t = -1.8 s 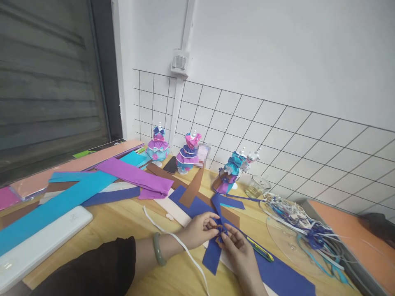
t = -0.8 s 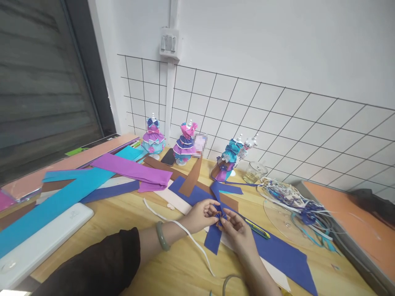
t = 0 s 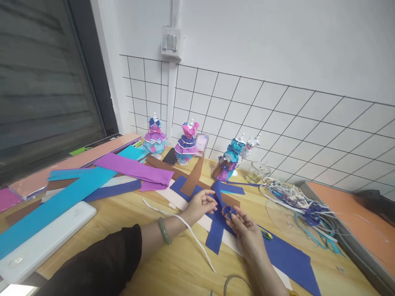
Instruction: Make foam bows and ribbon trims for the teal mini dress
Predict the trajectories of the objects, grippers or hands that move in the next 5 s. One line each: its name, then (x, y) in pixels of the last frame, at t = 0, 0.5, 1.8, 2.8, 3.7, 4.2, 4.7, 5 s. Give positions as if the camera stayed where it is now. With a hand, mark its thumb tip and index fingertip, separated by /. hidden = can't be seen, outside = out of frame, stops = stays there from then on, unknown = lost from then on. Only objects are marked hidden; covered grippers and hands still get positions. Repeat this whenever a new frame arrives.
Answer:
small dark blue bow: (229, 212) (231, 212) (219, 178) stops
thin white ribbon: (186, 225) (200, 213) (196, 217) stops
left hand: (217, 204)/(214, 194) (217, 176)/(212, 170) (216, 178)/(212, 170) (217, 175)/(214, 173) (219, 177)/(217, 171) (218, 175)/(217, 171) (214, 171)/(216, 172) (214, 171)/(216, 171)
right hand: (233, 215)/(234, 208) (234, 215)/(235, 208) (220, 178)/(225, 176) stops

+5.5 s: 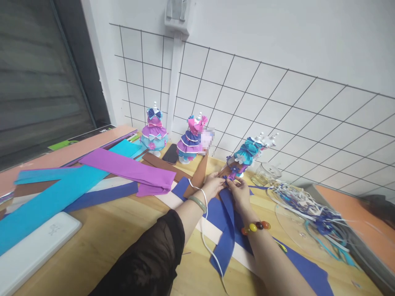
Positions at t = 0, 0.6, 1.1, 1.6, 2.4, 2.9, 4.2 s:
left hand: (227, 182)/(225, 173) (227, 181)/(225, 172) (226, 181)/(224, 174) (225, 181)/(225, 173) (230, 180)/(225, 171) (225, 181)/(219, 169) (223, 179)/(214, 171)
right hand: (228, 179)/(234, 176) (232, 180)/(232, 176) (227, 180)/(232, 178) (234, 182)/(235, 181) (261, 134)/(259, 132) (260, 135)/(256, 133) (257, 132)/(255, 132)

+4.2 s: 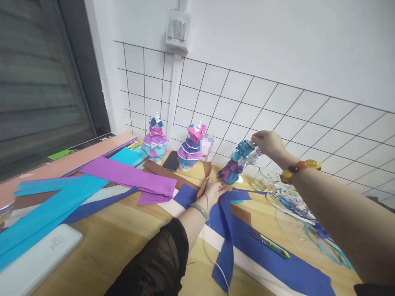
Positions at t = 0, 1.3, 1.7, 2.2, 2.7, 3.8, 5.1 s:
navy blue foam strip: (227, 240) (227, 240) (233, 239) (260, 242) (243, 230) (243, 243) (247, 246)
brown foam strip: (206, 177) (206, 177) (206, 177) (206, 177) (206, 177) (206, 177) (227, 208)
thin white ribbon: (206, 230) (206, 230) (202, 242) (218, 280) (216, 282) outside outside
left hand: (223, 185)/(215, 177) (227, 184)/(227, 178) (214, 182)/(213, 172) (242, 211)/(240, 217) (230, 200)/(237, 202) (235, 208)/(235, 205) (225, 200)/(226, 200)
right hand: (254, 139)/(252, 139) (257, 244)/(249, 235) (233, 251)/(226, 244) (268, 240)/(261, 227) (250, 255)/(244, 235) (245, 248)/(247, 225) (248, 244)/(248, 225)

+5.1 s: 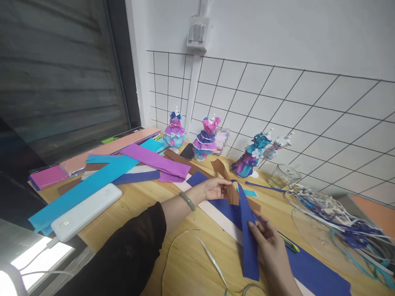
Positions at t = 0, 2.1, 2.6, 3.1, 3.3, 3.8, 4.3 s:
navy blue foam strip: (248, 226) (228, 196) (230, 215) (243, 249) (240, 244) (249, 211) (249, 207)
brown foam strip: (228, 185) (237, 192) (238, 197) (236, 205) (231, 204) (234, 204) (236, 201)
left hand: (232, 185)/(233, 185) (242, 215)/(246, 219) (243, 203)/(244, 201) (240, 192)/(238, 189) (238, 187)/(237, 186) (233, 182)/(232, 178) (232, 177)/(231, 173)

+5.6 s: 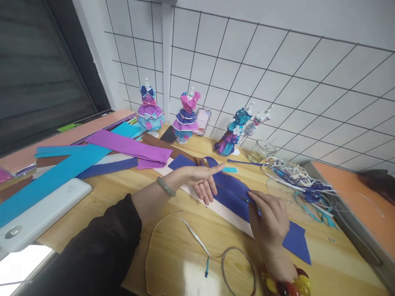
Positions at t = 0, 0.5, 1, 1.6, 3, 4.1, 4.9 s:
navy blue foam strip: (233, 185) (236, 189) (216, 183) (216, 187) (226, 178) (208, 204) (208, 204)
brown foam strip: (206, 163) (220, 169) (219, 174) (223, 175) (227, 196) (220, 173) (214, 179)
left hand: (223, 170)/(219, 193) (227, 173)/(236, 188) (216, 167)/(220, 168) (220, 172)/(225, 171) (228, 182)/(231, 182) (218, 159)/(219, 159) (218, 183)/(218, 175)
right hand: (252, 203)/(247, 194) (248, 204)/(244, 193) (226, 210)/(221, 197) (224, 200)/(222, 201) (236, 193)/(233, 199) (218, 203)/(216, 208) (235, 169)/(235, 165)

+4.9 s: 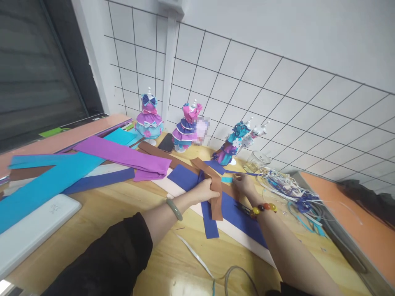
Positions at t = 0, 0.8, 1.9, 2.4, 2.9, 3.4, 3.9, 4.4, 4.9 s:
brown foam strip: (215, 192) (221, 195) (227, 205) (227, 202) (227, 204) (224, 206) (222, 205) stops
small teal foam piece: (227, 179) (246, 204) (235, 222) (233, 222) (235, 224) (233, 215) (230, 211) stops
left hand: (220, 195)/(219, 187) (225, 193)/(227, 191) (237, 214)/(238, 207) (236, 215)/(238, 206) (235, 219)/(238, 209) (234, 210)/(235, 201) (233, 197)/(230, 198) (228, 196)/(227, 198) (229, 198)/(227, 198)
right hand: (234, 180)/(234, 175) (259, 203)/(251, 195) (238, 206)/(233, 199) (239, 211)/(236, 201) (239, 209)/(237, 199) (241, 205)/(236, 204) (231, 217)/(231, 219) stops

